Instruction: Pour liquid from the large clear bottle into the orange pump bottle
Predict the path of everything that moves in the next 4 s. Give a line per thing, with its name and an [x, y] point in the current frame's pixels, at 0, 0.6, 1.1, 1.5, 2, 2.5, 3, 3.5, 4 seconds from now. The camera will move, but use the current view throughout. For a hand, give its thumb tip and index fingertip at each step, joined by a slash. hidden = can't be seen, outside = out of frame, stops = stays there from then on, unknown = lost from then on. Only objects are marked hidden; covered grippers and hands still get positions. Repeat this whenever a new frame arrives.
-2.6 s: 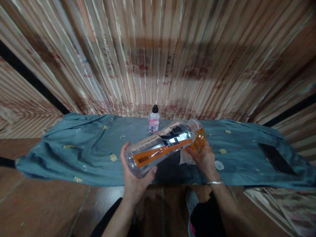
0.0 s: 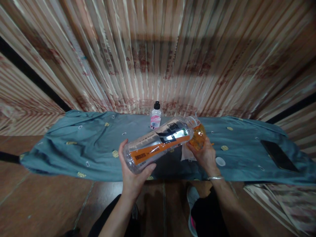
left hand: [154, 163]/[127, 142] [149, 160]/[126, 142] [148, 159]/[126, 141] [149, 160]/[125, 142] [148, 161]/[125, 142] [151, 163]/[125, 142] stops

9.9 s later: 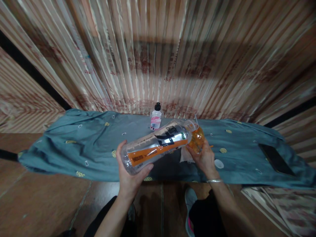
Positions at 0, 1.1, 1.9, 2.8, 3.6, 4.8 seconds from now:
left hand: [152, 164]/[125, 143] [152, 164]/[125, 143] [153, 163]/[126, 142] [151, 164]/[125, 143] [151, 163]/[126, 142] [141, 160]/[125, 142]

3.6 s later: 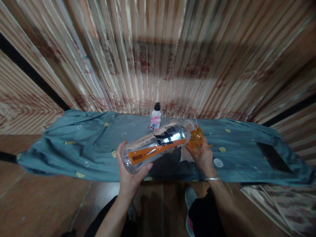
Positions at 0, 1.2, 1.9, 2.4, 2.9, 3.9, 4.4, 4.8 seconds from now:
left hand: [151, 163]/[125, 142] [141, 160]/[125, 142] [142, 160]/[125, 142] [144, 161]/[125, 143] [150, 162]/[125, 142] [151, 163]/[125, 142] [153, 163]/[127, 141] [154, 164]/[126, 141]

